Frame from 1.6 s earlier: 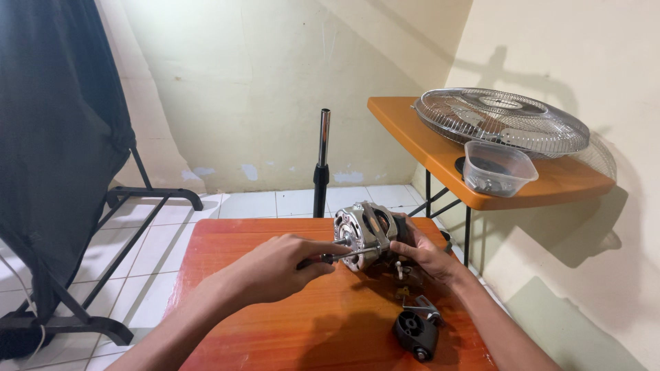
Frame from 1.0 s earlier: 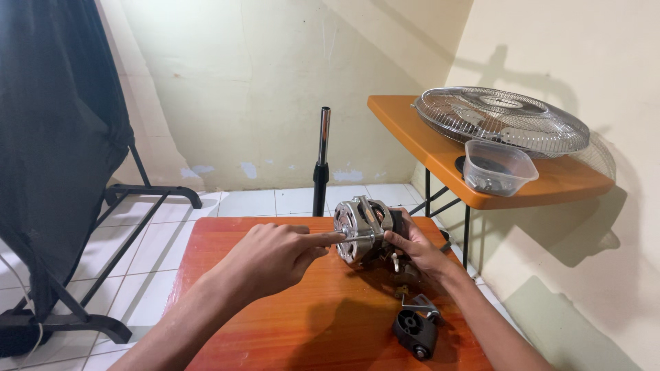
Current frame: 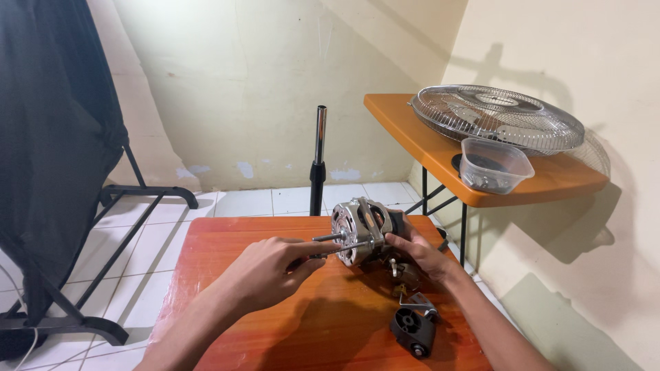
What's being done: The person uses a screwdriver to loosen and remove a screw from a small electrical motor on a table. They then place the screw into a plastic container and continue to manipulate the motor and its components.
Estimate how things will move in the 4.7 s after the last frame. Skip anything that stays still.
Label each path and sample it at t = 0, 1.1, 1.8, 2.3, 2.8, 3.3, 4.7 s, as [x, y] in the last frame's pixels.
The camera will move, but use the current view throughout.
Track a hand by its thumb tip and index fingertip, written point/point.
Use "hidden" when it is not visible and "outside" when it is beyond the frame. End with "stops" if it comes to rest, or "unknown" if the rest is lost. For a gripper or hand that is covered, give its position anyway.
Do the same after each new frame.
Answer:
red and black screwdriver: [322, 254] [310, 226] [310, 218] [309, 217] [306, 214] [308, 220] [319, 249]
left hand: [317, 263]/[336, 245] [316, 234]/[326, 216] [313, 219]/[322, 214] [312, 222]/[325, 211] [313, 224]/[322, 208] [307, 229]/[322, 213] [318, 257]/[341, 241]
right hand: [385, 238]/[384, 211] [384, 211]/[369, 202] [369, 213]/[361, 204] [371, 213]/[365, 207] [371, 212]/[365, 206] [380, 231]/[371, 197] [382, 236]/[372, 201]

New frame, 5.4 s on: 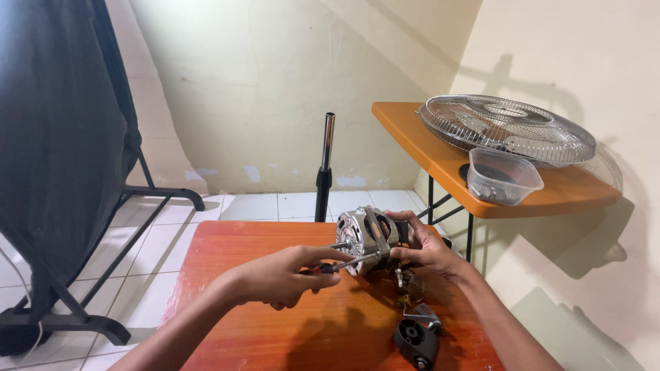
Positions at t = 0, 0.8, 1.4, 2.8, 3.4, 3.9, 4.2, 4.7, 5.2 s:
red and black screwdriver: [328, 268] [316, 258] [325, 215] [317, 302] [320, 320] stops
left hand: [332, 281]/[345, 260] [326, 271]/[333, 249] [333, 224]/[326, 212] [325, 245]/[321, 241] [363, 286]/[354, 225] [374, 274]/[351, 208] [384, 255]/[346, 211] [386, 236]/[353, 202] [363, 231]/[345, 207]
right hand: [391, 254]/[387, 216] [398, 244]/[388, 215] [371, 263]/[388, 210] [398, 261]/[390, 217] [405, 276]/[392, 210] [400, 263]/[393, 203] [401, 255]/[392, 218] [401, 236]/[394, 216] [391, 236]/[387, 218]

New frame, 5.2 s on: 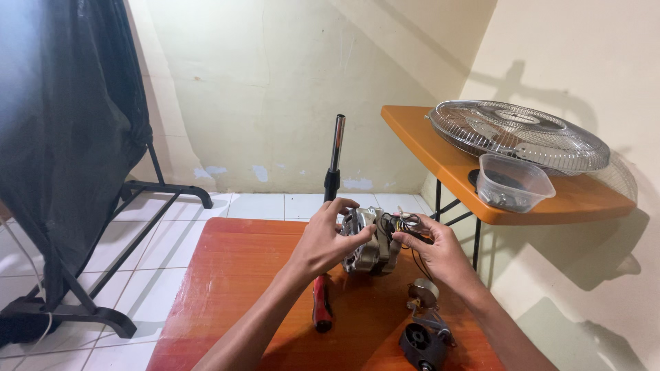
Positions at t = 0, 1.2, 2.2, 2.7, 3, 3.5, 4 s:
silver electric fan motor: [370, 242] [378, 241] [318, 355] stops
clear plastic container: [514, 182] [514, 182] [514, 182] [440, 199] [443, 218] [454, 224] [451, 224]
left hand: [371, 231]/[352, 207] [374, 256]/[360, 209] [403, 200]/[396, 189] [409, 193]/[414, 189] [412, 203]/[421, 204] [421, 210]/[426, 210] [413, 213]/[421, 212]
right hand: [398, 238]/[395, 219] [398, 274]/[403, 214] [412, 218]/[409, 190] [440, 200]/[432, 189] [432, 225]/[428, 218] [433, 231]/[431, 224] [429, 224]/[424, 214]

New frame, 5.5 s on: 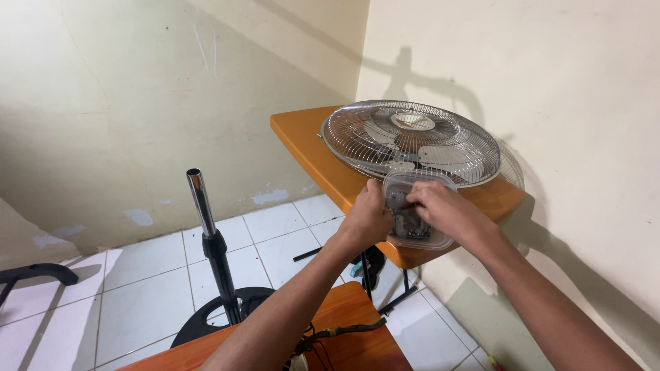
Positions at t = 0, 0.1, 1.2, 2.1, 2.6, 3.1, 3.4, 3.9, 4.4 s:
clear plastic container: [418, 213] [417, 212] [425, 214] [428, 219] [407, 218] [395, 221] [372, 221] [359, 200] [335, 219]
left hand: [384, 210]/[377, 196] [384, 210]/[378, 195] [398, 222]/[387, 208] [403, 217]/[392, 202] [380, 212]/[366, 202] [370, 217]/[364, 212] [344, 219]/[334, 205] [334, 191]/[323, 179] [308, 211]/[297, 192]
right hand: [416, 212]/[406, 203] [415, 210]/[404, 203] [408, 215]/[404, 208] [420, 207]/[418, 200] [414, 208]/[410, 199] [413, 207]/[410, 199] [405, 216]/[399, 208] [398, 204]/[394, 196] [370, 226]/[365, 217]

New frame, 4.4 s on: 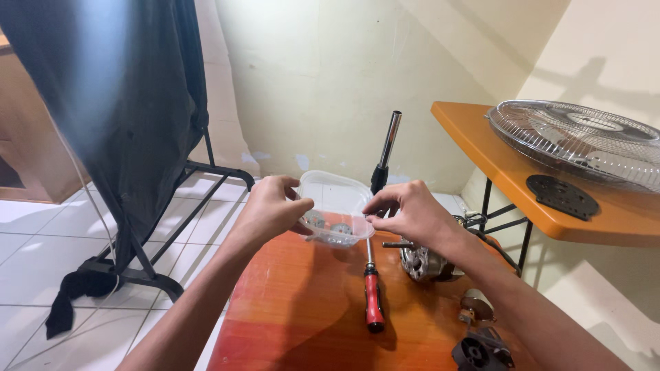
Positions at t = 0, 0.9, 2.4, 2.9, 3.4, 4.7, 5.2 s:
silver electric fan motor: [428, 260] [428, 260] [428, 260] [428, 260] [428, 260] [428, 260] [364, 231]
clear plastic container: [334, 209] [257, 225] stops
left hand: [307, 203]/[296, 184] [379, 226]/[388, 205] [375, 200]/[384, 186] [359, 236]/[363, 222] [369, 248]/[371, 235] [361, 260]/[367, 246] [353, 254]/[359, 240]
right hand: [369, 219]/[365, 210] [400, 222]/[394, 202] [403, 206]/[397, 191] [401, 238]/[394, 227] [398, 243]/[392, 236] [395, 248]/[388, 241] [377, 249]/[386, 237]

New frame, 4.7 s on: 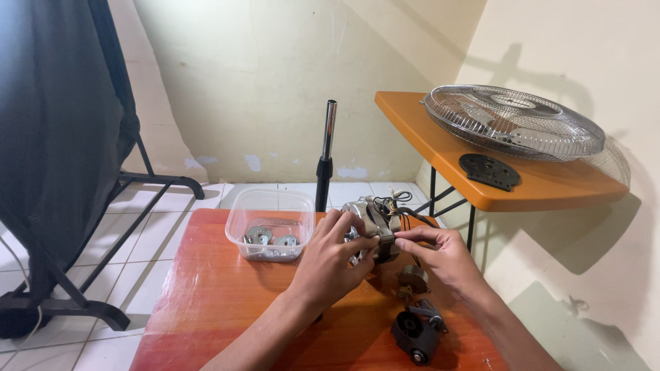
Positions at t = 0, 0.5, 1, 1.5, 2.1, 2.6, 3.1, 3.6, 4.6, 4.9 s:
red and black screwdriver: [318, 317] [318, 317] [316, 246] [311, 279] [324, 262] [328, 252] stops
left hand: [368, 257]/[374, 243] [360, 251]/[367, 236] [322, 285]/[309, 263] [315, 288]/[311, 278] [330, 271]/[341, 253] [333, 258]/[335, 241] [331, 244]/[323, 253] [327, 249]/[325, 240] [320, 243]/[317, 248] [329, 263]/[328, 238]
right hand: [401, 245]/[394, 238] [383, 246]/[393, 234] [383, 250]/[394, 239] [385, 248]/[396, 238] [385, 247]/[395, 237] [388, 249]/[396, 239] [402, 243]/[398, 238] [401, 241]/[398, 236] [404, 237]/[399, 238] [405, 234]/[400, 238]

